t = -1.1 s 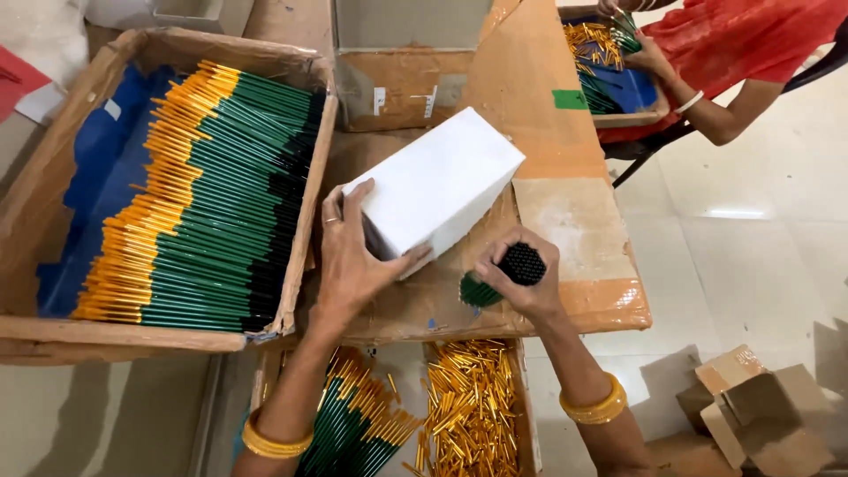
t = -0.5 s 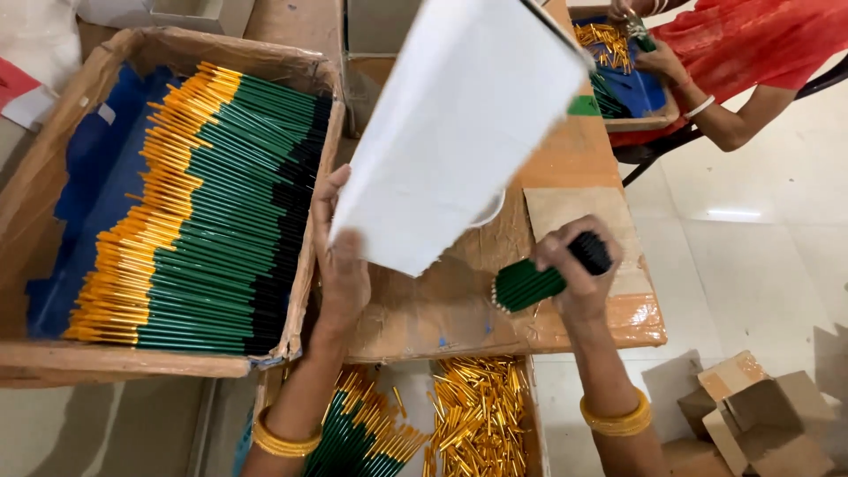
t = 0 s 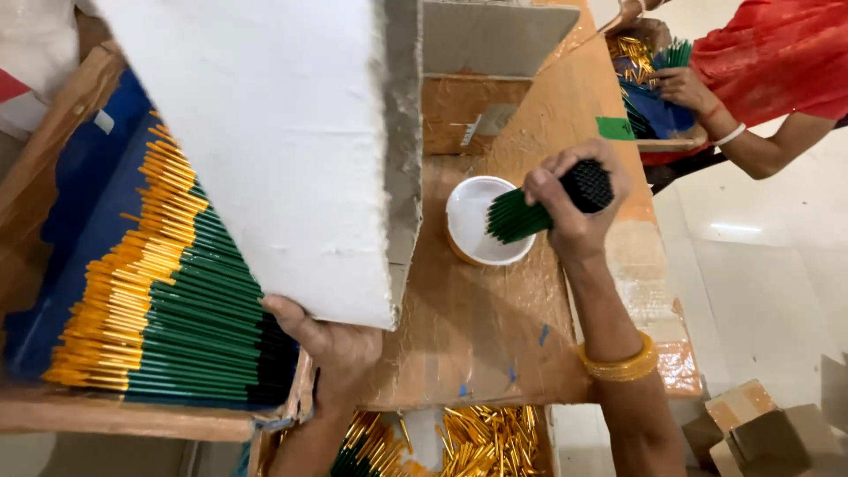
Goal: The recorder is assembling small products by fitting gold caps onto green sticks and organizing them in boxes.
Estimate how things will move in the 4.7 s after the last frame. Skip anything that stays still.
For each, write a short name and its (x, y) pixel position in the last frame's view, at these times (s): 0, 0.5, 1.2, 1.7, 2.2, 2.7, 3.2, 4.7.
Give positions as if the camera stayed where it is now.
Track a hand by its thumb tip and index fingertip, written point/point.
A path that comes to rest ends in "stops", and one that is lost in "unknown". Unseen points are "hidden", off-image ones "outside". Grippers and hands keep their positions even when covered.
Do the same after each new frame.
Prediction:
white cardboard box cover: (285, 146) (257, 154) (251, 153) (476, 186) (457, 224) (451, 233) stops
bundle of green sticks: (547, 203) (515, 201) (514, 206) (618, 215) (666, 243) (695, 361) outside outside
left hand: (272, 306)/(296, 250) (249, 311)/(281, 255) (269, 325)/(266, 280) (370, 295)/(356, 219) (469, 316)/(426, 243) (468, 319)/(420, 253) outside outside
right hand: (540, 172)/(564, 171) (499, 176)/(520, 176) (497, 182)/(515, 180) (644, 178)/(648, 180) (664, 208)/(681, 221) (696, 327)/(713, 337) outside (422, 476)/(421, 458)

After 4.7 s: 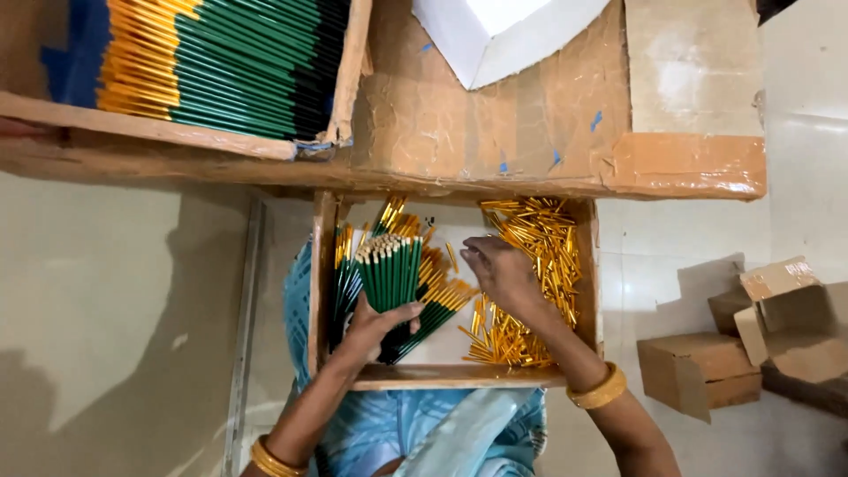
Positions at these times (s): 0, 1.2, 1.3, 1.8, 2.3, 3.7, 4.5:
bundle of green sticks: (391, 285) (407, 296) (409, 296) (381, 304) (370, 293) (408, 314) (379, 298)
left hand: (419, 311)/(413, 295) (434, 324)/(435, 311) (436, 327)/(435, 313) (398, 325)/(392, 308) (393, 307)/(389, 292) (410, 328)/(408, 297) (408, 322)/(410, 307)
right hand: (461, 259)/(460, 250) (499, 257)/(494, 257) (494, 261)/(493, 264) (484, 230)/(478, 215) (494, 212)/(497, 203) (462, 264)/(459, 262) (467, 252)/(461, 252)

